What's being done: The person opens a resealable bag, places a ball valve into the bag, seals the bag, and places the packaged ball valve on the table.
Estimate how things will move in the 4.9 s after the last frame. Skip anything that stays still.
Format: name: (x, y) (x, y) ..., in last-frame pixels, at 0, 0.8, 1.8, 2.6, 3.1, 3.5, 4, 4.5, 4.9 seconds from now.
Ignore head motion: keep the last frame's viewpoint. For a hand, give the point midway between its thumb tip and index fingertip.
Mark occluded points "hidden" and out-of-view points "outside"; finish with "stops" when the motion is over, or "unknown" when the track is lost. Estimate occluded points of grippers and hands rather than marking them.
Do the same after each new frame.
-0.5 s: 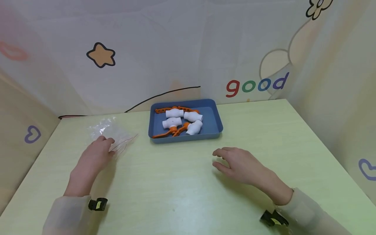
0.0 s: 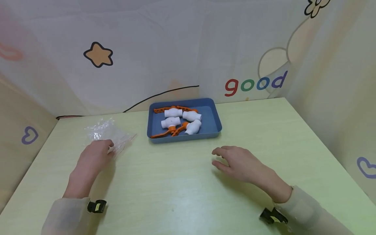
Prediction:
clear resealable bag with red zip line: (110, 135) (113, 137) (144, 146) (171, 157) (175, 162) (180, 167) (180, 167) (178, 165) (178, 162)
left hand: (121, 148) (125, 149) (155, 160) (179, 173) (187, 175) (186, 169) (188, 165) (187, 163) (186, 162)
right hand: (213, 157) (211, 157) (205, 158) (194, 167) (196, 162) (196, 161) (195, 159) (195, 166) (197, 165)

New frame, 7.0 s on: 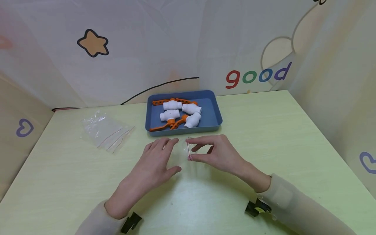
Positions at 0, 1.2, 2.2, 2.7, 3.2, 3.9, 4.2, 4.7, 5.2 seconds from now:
clear resealable bag with red zip line: (178, 152) (178, 151) (178, 151) (178, 151) (177, 151) (177, 151) (177, 152) (176, 150) (171, 145)
left hand: (182, 152) (178, 151) (178, 150) (177, 151) (177, 151) (177, 151) (177, 151) (176, 150) (171, 145)
right hand: (190, 148) (202, 121) (201, 117) (202, 119) (204, 120) (204, 117) (203, 118) (204, 116) (207, 114)

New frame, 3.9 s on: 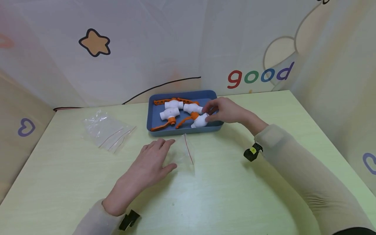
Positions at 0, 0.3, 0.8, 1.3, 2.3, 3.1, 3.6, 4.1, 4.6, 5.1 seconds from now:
clear resealable bag with red zip line: (179, 151) (179, 152) (177, 150) (173, 145) (170, 141) (176, 139) (176, 139) stops
white ball valve with orange handle: (198, 120) (198, 120) (198, 119) (199, 117) (202, 129) (196, 132) (193, 134) (188, 136) (184, 138) (182, 140)
left hand: (178, 151) (178, 151) (177, 150) (172, 145) (172, 141) (176, 140) (177, 140) (180, 139) (182, 138) (185, 138)
right hand: (206, 117) (205, 118) (205, 116) (209, 114) (212, 123) (206, 126) (204, 129) (200, 131) (196, 133) (192, 135)

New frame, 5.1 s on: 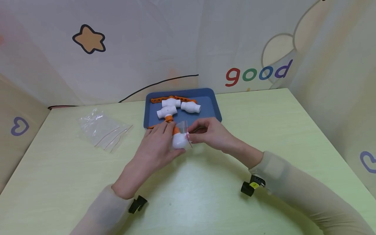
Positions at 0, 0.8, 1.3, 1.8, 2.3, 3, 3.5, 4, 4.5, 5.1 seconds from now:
clear resealable bag with red zip line: (176, 137) (172, 134) (173, 134) (173, 134) (176, 138) (183, 140) (185, 137) (185, 137) stops
white ball valve with orange handle: (179, 138) (172, 135) (173, 135) (174, 135) (178, 137) (183, 137) (185, 135) (186, 135) (184, 138) (187, 138)
left hand: (182, 136) (176, 133) (177, 132) (178, 133) (180, 131) (175, 126) (176, 126) (176, 127) (177, 128) (177, 131)
right hand: (190, 134) (188, 134) (187, 135) (188, 133) (191, 129) (195, 125) (199, 125) (199, 123) (197, 131) (197, 131)

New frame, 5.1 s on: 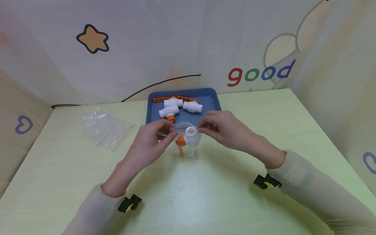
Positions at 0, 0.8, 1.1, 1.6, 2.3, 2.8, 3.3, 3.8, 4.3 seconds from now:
left hand: (179, 131) (179, 132) (179, 132) (183, 132) (183, 133) (187, 133) (187, 131) (190, 131) (186, 129)

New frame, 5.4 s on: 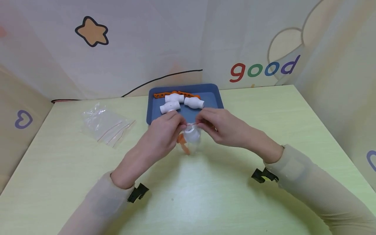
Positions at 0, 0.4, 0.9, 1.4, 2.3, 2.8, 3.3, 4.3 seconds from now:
clear resealable bag with red zip line: (189, 138) (191, 136) (193, 137) (195, 131) (195, 131) (193, 127) (194, 132) (195, 135)
white ball valve with orange handle: (190, 135) (191, 133) (194, 134) (198, 127) (198, 126) (197, 123) (197, 129) (196, 133)
left hand: (188, 127) (189, 123) (191, 122) (181, 127) (195, 150) (192, 147) (192, 147) (192, 124)
right hand: (199, 126) (199, 124) (198, 124) (204, 116) (205, 112) (205, 112) (204, 115) (199, 123)

